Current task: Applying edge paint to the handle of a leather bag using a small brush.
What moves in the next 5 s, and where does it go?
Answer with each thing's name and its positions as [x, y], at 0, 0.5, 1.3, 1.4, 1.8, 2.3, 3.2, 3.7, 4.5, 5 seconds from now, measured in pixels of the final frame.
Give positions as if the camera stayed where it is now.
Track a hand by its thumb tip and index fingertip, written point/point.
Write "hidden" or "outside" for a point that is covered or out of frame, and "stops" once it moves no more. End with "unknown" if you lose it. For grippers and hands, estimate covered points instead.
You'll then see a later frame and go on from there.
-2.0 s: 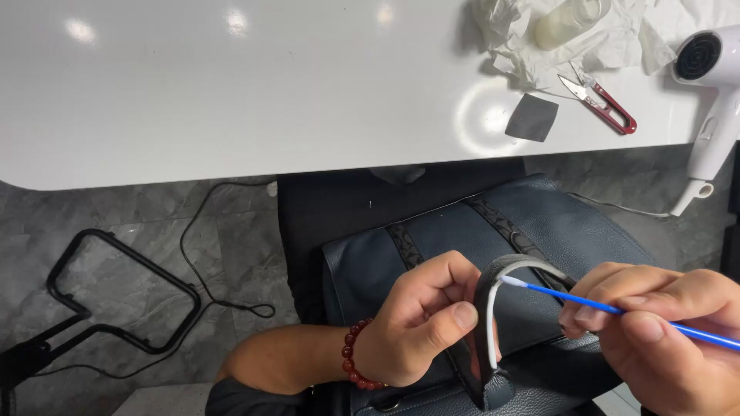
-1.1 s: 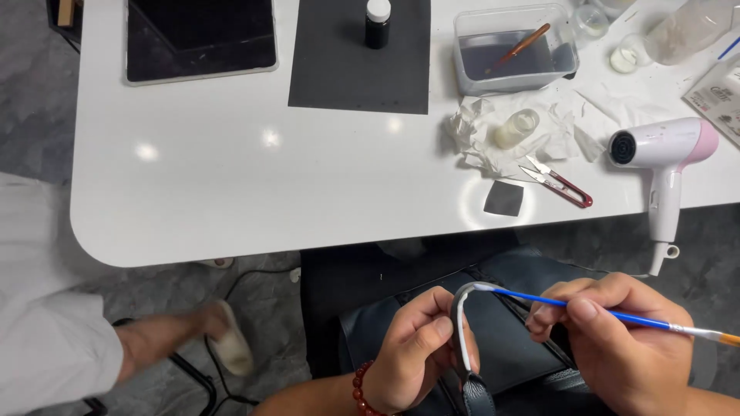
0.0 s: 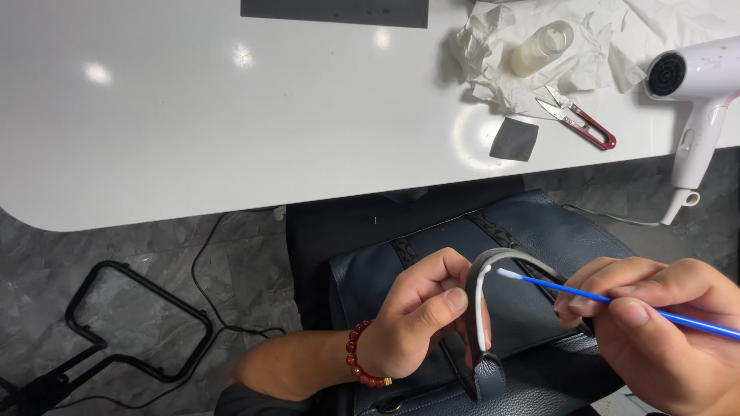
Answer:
blue paintbrush: [647, 311] [634, 310] [628, 304] [629, 305] [634, 300] [630, 299] [632, 312] [636, 335] [637, 338] [643, 337]
navy leather bag: [497, 310] [494, 304] [494, 299] [495, 298] [501, 292] [499, 287] [490, 283] [481, 294] [492, 290] [494, 289]
left hand: [457, 292]/[475, 294] [460, 297]/[476, 301] [459, 300]/[473, 305] [459, 300]/[473, 305] [456, 278]/[476, 288] [456, 271]/[469, 290] [466, 291]/[475, 304] [478, 310]/[483, 320] [473, 309]/[481, 317] [469, 306]/[481, 313]
right hand: [632, 310]/[631, 309] [621, 312]/[624, 301] [623, 309]/[632, 288] [620, 308]/[630, 287] [627, 302]/[632, 288] [627, 298]/[615, 284] [650, 331]/[648, 300] [659, 336]/[633, 330] [646, 322]/[605, 328] [658, 313]/[613, 332]

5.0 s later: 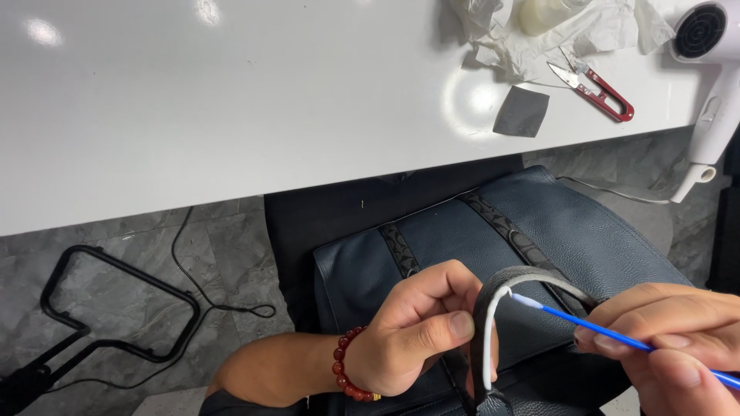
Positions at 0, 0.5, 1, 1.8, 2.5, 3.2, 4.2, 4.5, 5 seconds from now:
blue paintbrush: [647, 348] [645, 340] [651, 345] [653, 348] [710, 374] outside [700, 380] [705, 378] [694, 377]
navy leather bag: [490, 298] [492, 297] [492, 297] [496, 297] [470, 286] [452, 282] [461, 278] [463, 277] [466, 276]
left hand: [462, 318]/[475, 324] [464, 320]/[476, 327] [461, 318]/[477, 326] [469, 324]/[480, 328] [491, 349]/[499, 348] [497, 356]/[508, 339] [502, 357]/[508, 340] stops
right hand: [666, 324]/[614, 340] [662, 327]/[614, 334] [659, 323]/[616, 337] [674, 324]/[615, 338] [693, 375]/[696, 366] outside [707, 381]/[694, 368] [715, 383]/[699, 364] [704, 389]/[690, 372]

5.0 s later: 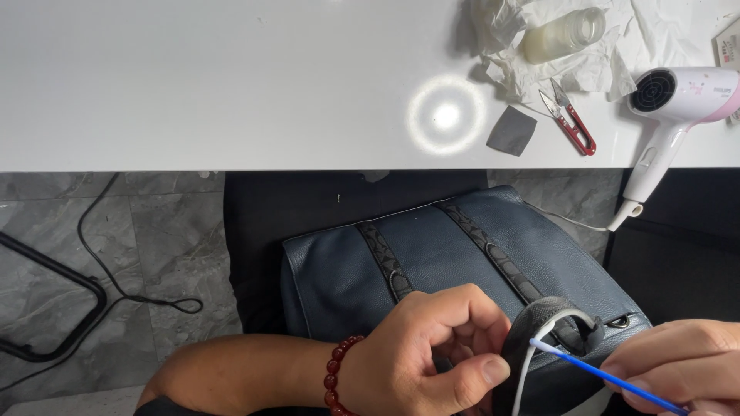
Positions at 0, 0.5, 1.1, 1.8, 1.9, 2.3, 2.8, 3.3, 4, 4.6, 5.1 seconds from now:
blue paintbrush: [638, 391] [632, 389] [653, 385] [579, 401] [576, 399] [592, 399] [575, 399] [595, 394] [590, 397] [590, 394] [584, 396]
navy leather bag: [459, 289] [461, 289] [466, 290] [502, 294] [503, 292] [488, 291] [478, 292] [481, 292] stops
left hand: [496, 371]/[493, 355] [492, 370]/[490, 356] [485, 369]/[483, 359] [491, 374]/[486, 361] [493, 373]/[486, 361] [492, 380]/[481, 369] [488, 382]/[479, 371] [489, 380]/[480, 371] [486, 379]/[477, 370] [485, 376]/[474, 368] [478, 370]/[480, 358]
right hand: [649, 401]/[633, 386] [641, 385]/[627, 378] [645, 377]/[642, 373] outside/[593, 397] [583, 412]/[586, 395] [600, 412]/[603, 398] [605, 398]/[595, 393] [612, 386]/[611, 382] [597, 394]/[602, 386] [595, 398]/[595, 386] [580, 408]/[574, 396]

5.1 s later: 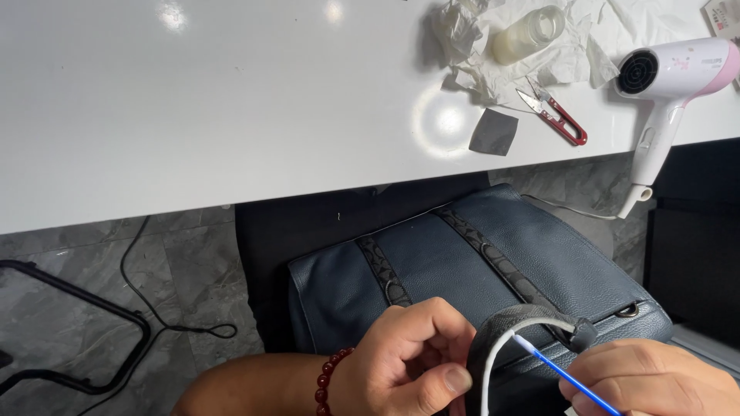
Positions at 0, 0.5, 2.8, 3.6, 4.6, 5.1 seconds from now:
blue paintbrush: [590, 394] [588, 391] [601, 345] [570, 355] [562, 361] [592, 346]
navy leather bag: [469, 296] [480, 291] [507, 311] [499, 310] stops
left hand: [461, 374]/[467, 362] [459, 371]/[467, 363] [422, 307]/[446, 325] [428, 322]/[455, 334] stops
right hand: [585, 406]/[579, 394] [593, 406]/[579, 399] [608, 364]/[605, 344] [572, 348]/[561, 353] [564, 355]/[549, 340] [609, 341]/[573, 332]

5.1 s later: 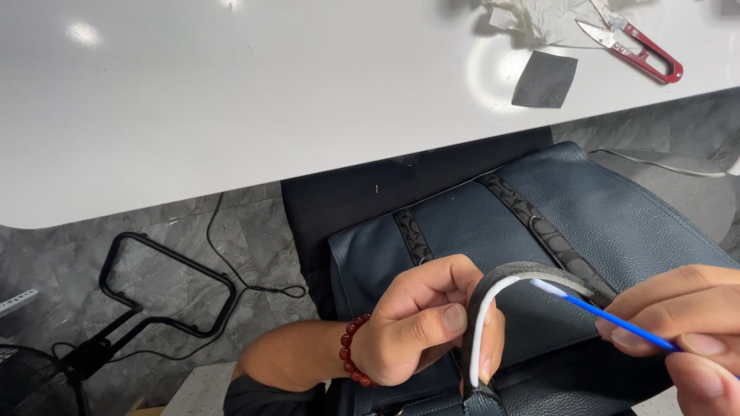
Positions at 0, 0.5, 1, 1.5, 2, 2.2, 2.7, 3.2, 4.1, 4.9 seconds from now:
blue paintbrush: [665, 343] outside outside outside outside outside outside outside outside outside
navy leather bag: [526, 295] [621, 334] [710, 330] [613, 313] [628, 289] [648, 274] [666, 262] [674, 261] [680, 265] [631, 286]
left hand: [453, 306]/[474, 321] [509, 288]/[521, 277] [607, 270]/[606, 221] [598, 225]/[613, 204] [599, 224]/[607, 216] [603, 222]/[610, 218] [585, 230]/[558, 200] [570, 231]/[549, 200] [586, 245]/[556, 219] [585, 235]/[563, 220]
right hand: [689, 339]/[641, 324] outside outside outside outside outside outside outside outside outside

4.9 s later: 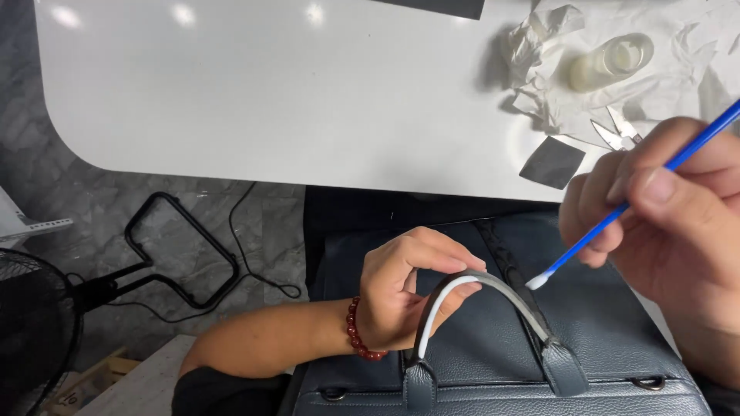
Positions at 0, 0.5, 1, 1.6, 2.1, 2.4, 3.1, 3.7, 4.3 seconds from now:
blue paintbrush: [665, 171] [602, 183] [595, 186] [595, 187] [614, 203] [616, 211] [622, 218] [628, 234] [636, 246]
navy leather bag: [491, 335] [477, 324] [470, 319] [473, 315] [475, 312] [474, 311] [473, 308] stops
left hand: [476, 284]/[456, 263] [484, 293]/[459, 269] [479, 294]/[454, 270] [479, 292]/[454, 270] [476, 305]/[457, 276] [475, 307]/[458, 280] [475, 308]/[459, 284] [475, 314]/[460, 289] [469, 319]/[458, 293]
right hand: [666, 174]/[638, 193] [576, 202]/[566, 216] [569, 202]/[562, 213] [568, 202]/[559, 212] [587, 214]/[577, 219] [590, 226]/[580, 227] [595, 234]/[586, 230] [595, 244]/[585, 238] [609, 256]/[592, 249]

